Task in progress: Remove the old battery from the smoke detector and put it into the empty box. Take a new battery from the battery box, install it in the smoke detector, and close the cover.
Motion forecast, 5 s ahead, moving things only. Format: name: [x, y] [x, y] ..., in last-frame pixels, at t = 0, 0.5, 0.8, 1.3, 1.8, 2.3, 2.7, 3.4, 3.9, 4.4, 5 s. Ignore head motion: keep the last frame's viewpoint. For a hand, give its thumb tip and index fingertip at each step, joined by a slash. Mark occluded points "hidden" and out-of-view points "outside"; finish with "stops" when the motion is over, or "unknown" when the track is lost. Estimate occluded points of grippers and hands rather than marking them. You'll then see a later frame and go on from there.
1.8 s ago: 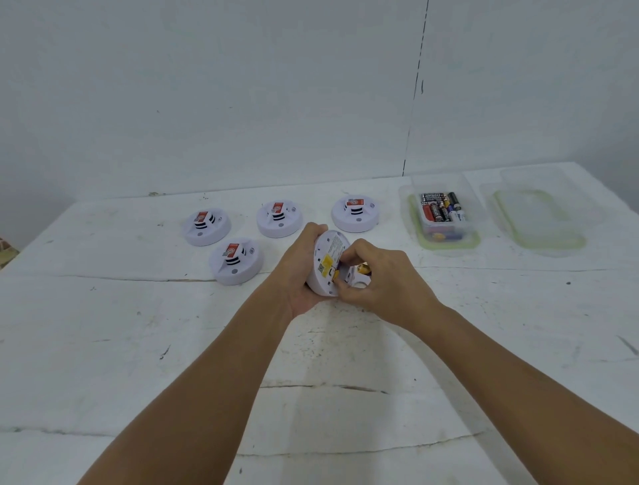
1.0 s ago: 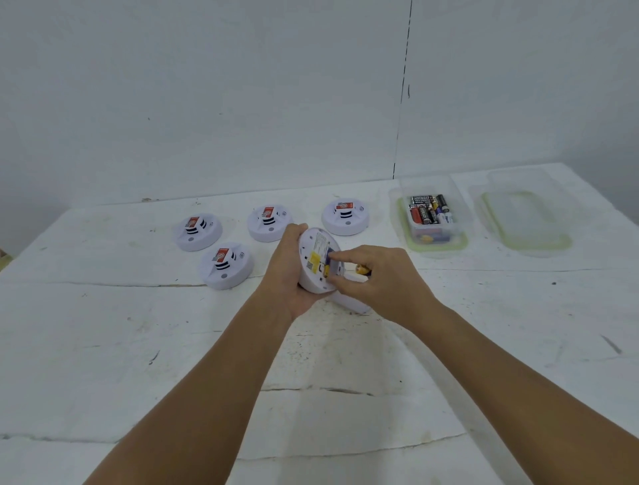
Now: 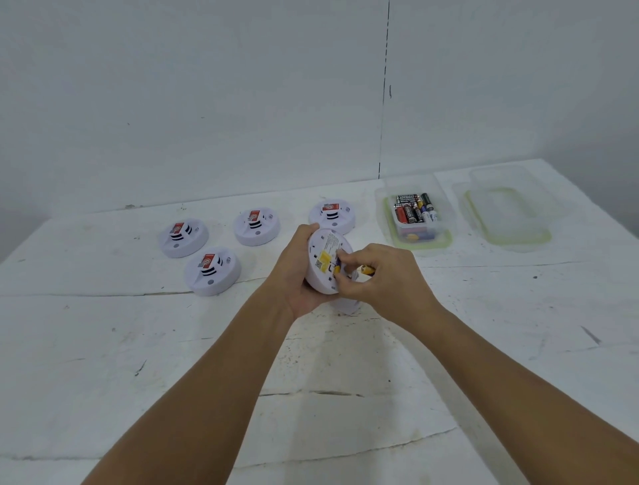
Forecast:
white round smoke detector: [327, 261] [338, 255] [357, 241] [403, 219] [433, 210] [423, 207] [410, 203] [369, 205] [366, 210] [363, 212] [351, 217]
blue and yellow battery: [367, 270] [385, 263] [401, 250] [492, 202] [518, 189] [507, 203] [498, 214] hidden hidden hidden hidden
blue and yellow battery: [338, 265] [353, 263] [372, 245] [479, 193] [524, 187] hidden hidden hidden hidden hidden hidden
left hand: [322, 231]/[340, 242] [333, 221]/[353, 234] [347, 207]/[362, 222] [393, 179]/[402, 193] [426, 168]/[432, 188] [414, 171]/[433, 187] [400, 169]/[415, 183] [357, 171]/[369, 184] [354, 175]/[365, 190] [350, 178]/[363, 191] [336, 183]/[353, 198]
right hand: [339, 275]/[337, 258] [356, 268]/[351, 250] [370, 242]/[368, 237] [471, 201]/[463, 184] [511, 197]/[511, 190] [517, 192]/[515, 199] [516, 187]/[512, 205] [425, 201]/[418, 204] [418, 216]/[416, 222] [410, 217]/[410, 222] [410, 218]/[406, 213]

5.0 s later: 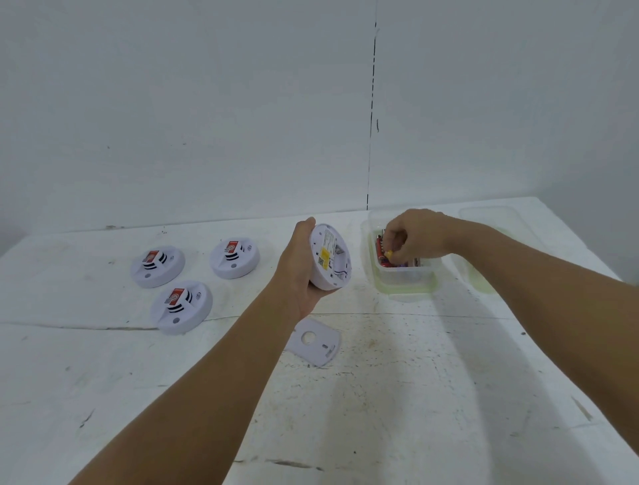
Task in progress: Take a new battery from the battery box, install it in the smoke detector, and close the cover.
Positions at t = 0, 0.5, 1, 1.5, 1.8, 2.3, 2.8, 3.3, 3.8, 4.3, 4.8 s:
white round smoke detector: [329, 257] [319, 274] [292, 300] [273, 317] [278, 315] [283, 315] [279, 318] [278, 320] [269, 322] [273, 318] [275, 304]
blue and yellow battery: [388, 254] [366, 230] [312, 293] [292, 320] [297, 319] [300, 319] [301, 318] [299, 320] [294, 321] [295, 319] [297, 308]
left hand: [314, 222]/[333, 235] [305, 239]/[328, 246] [271, 266]/[305, 265] [257, 281]/[288, 289] [261, 280]/[293, 287] [267, 280]/[302, 286] [266, 283]/[298, 290] [268, 284]/[299, 292] [264, 284]/[293, 294] [266, 283]/[296, 290] [269, 270]/[298, 279]
right hand: [393, 260]/[389, 254] [369, 225]/[371, 216] [313, 287]/[317, 275] [294, 320]/[296, 301] [298, 324]/[300, 300] [286, 328]/[306, 304] [300, 321]/[301, 298] [288, 324]/[300, 302] [285, 320]/[296, 300] [288, 318]/[298, 302] [299, 307]/[302, 304]

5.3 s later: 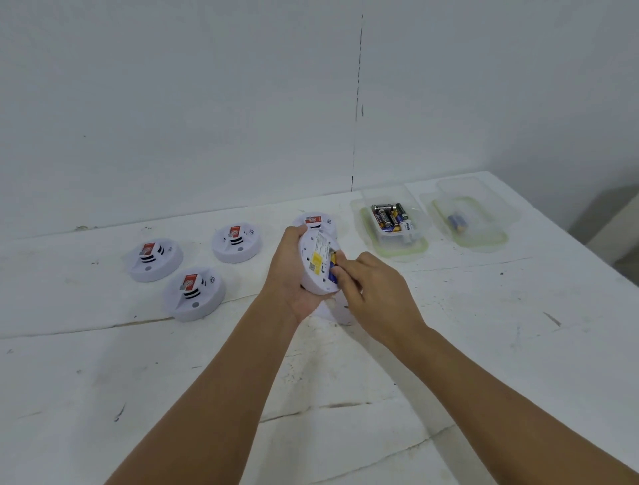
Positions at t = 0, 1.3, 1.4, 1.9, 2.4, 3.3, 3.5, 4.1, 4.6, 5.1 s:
white round smoke detector: [318, 262] [360, 221] [358, 221] [353, 224] [339, 238] [314, 265] [314, 265] [319, 273] [323, 267] [324, 262]
blue and yellow battery: [333, 267] [369, 227] [369, 226] [363, 230] [352, 242] [328, 259] [328, 259] [335, 270] [340, 265] [341, 260]
blue and yellow battery: hidden hidden hidden [386, 220] [383, 209] [333, 265] [331, 266] [335, 278] [340, 269] [342, 264]
left hand: [313, 228]/[330, 238] [350, 192]/[360, 201] [350, 190]/[357, 200] [345, 193]/[351, 204] [325, 208]/[347, 214] [299, 235]/[322, 237] [299, 236]/[324, 238] [304, 244]/[328, 251] [306, 237]/[331, 239] [307, 232]/[331, 237]
right hand: [340, 268]/[332, 261] [391, 222]/[385, 224] [391, 224]/[389, 226] [390, 219]/[388, 219] [386, 207]/[373, 195] [332, 268]/[331, 260] [328, 267]/[328, 261] [337, 292]/[332, 268] [344, 284]/[340, 256] [346, 279]/[345, 258]

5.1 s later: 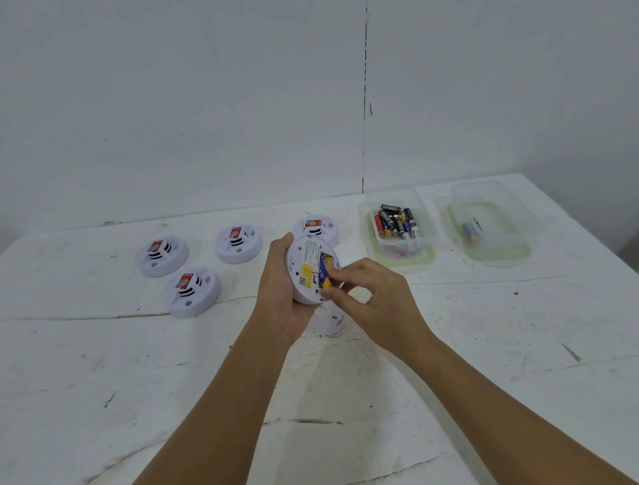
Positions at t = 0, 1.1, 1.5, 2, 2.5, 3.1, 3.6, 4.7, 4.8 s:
white round smoke detector: [312, 269] [317, 263] [319, 262] [316, 267] [313, 270] [307, 278] [277, 280] [286, 289] [285, 290]
white plastic detector cover: [327, 319] [327, 319] [327, 319] [327, 319] [327, 319] [327, 319] [314, 311] [288, 285] [288, 284]
blue and yellow battery: [329, 268] [333, 263] [335, 263] [332, 266] [330, 270] [322, 279] [290, 284] hidden hidden
blue and yellow battery: [324, 273] [329, 268] [331, 269] [327, 273] [323, 276] [314, 281] [284, 284] hidden hidden
left hand: [293, 238]/[322, 243] [302, 232]/[327, 237] [303, 230]/[330, 237] [302, 235]/[329, 241] [297, 239]/[323, 245] [292, 246]/[315, 252] [260, 247]/[282, 253] [272, 254]/[306, 261] [272, 254]/[307, 262]
right hand: [327, 290]/[329, 267] [334, 285]/[336, 267] [335, 283]/[333, 262] [333, 287]/[330, 273] [327, 288]/[326, 275] [309, 295]/[334, 275] [307, 325]/[310, 293] [289, 308]/[282, 272] [289, 308]/[283, 273]

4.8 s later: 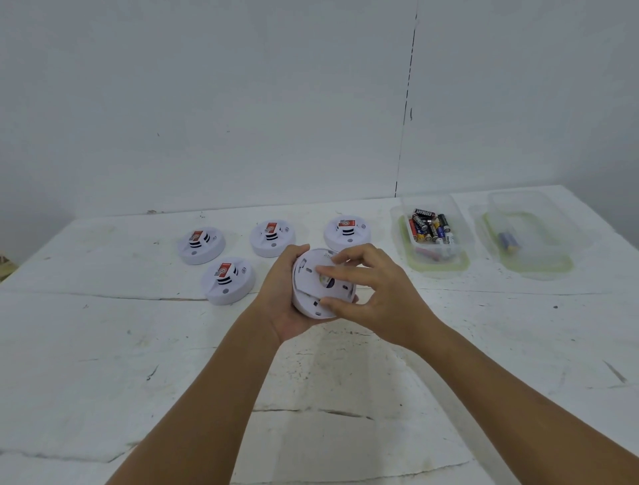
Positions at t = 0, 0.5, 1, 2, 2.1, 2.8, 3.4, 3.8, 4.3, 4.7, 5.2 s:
white round smoke detector: [321, 284] [321, 285] [321, 285] [349, 278] stops
left hand: [311, 249]/[344, 259] [310, 249]/[341, 264] [313, 252]/[333, 264] [327, 272]/[331, 271] [328, 273]/[332, 270] [326, 267]/[335, 256] [326, 272]/[332, 256] stops
right hand: [325, 301]/[321, 267] [322, 303]/[318, 273] [319, 301]/[330, 260] [368, 272]/[360, 261] [371, 273]/[361, 261] [363, 274]/[356, 262] [350, 298]/[352, 263] stops

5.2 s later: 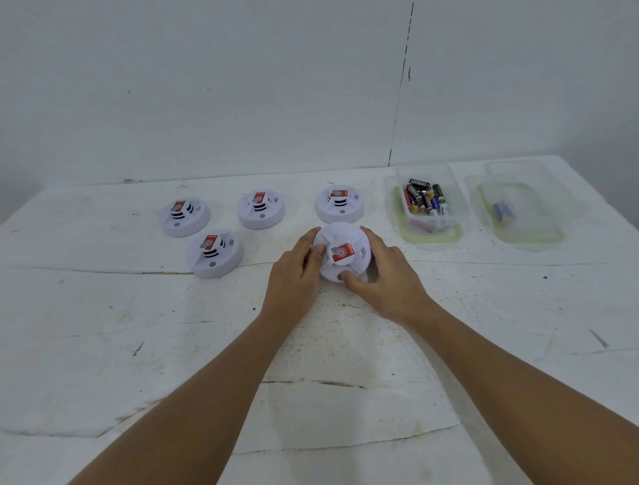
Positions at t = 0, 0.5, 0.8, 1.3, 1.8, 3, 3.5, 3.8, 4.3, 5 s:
white round smoke detector: [341, 252] [342, 252] [342, 252] [342, 253] [342, 252] [342, 252] [341, 252] [342, 252] [342, 252] [308, 244]
left hand: [317, 244]/[320, 229] [317, 244]/[319, 228] [317, 244]/[320, 229] [317, 243]/[321, 229] [317, 244]/[320, 229] [317, 243]/[321, 229] [317, 244]/[323, 230] [316, 244]/[322, 230] [318, 244]/[325, 231] [286, 231]/[285, 231]
right hand: [342, 272]/[344, 235] [342, 272]/[344, 236] [341, 272]/[343, 236] [344, 266]/[344, 237] [345, 267]/[344, 238] [345, 269]/[344, 239] [345, 269]/[346, 237] [344, 270]/[345, 237] [345, 270]/[347, 238] [305, 258]/[326, 236]

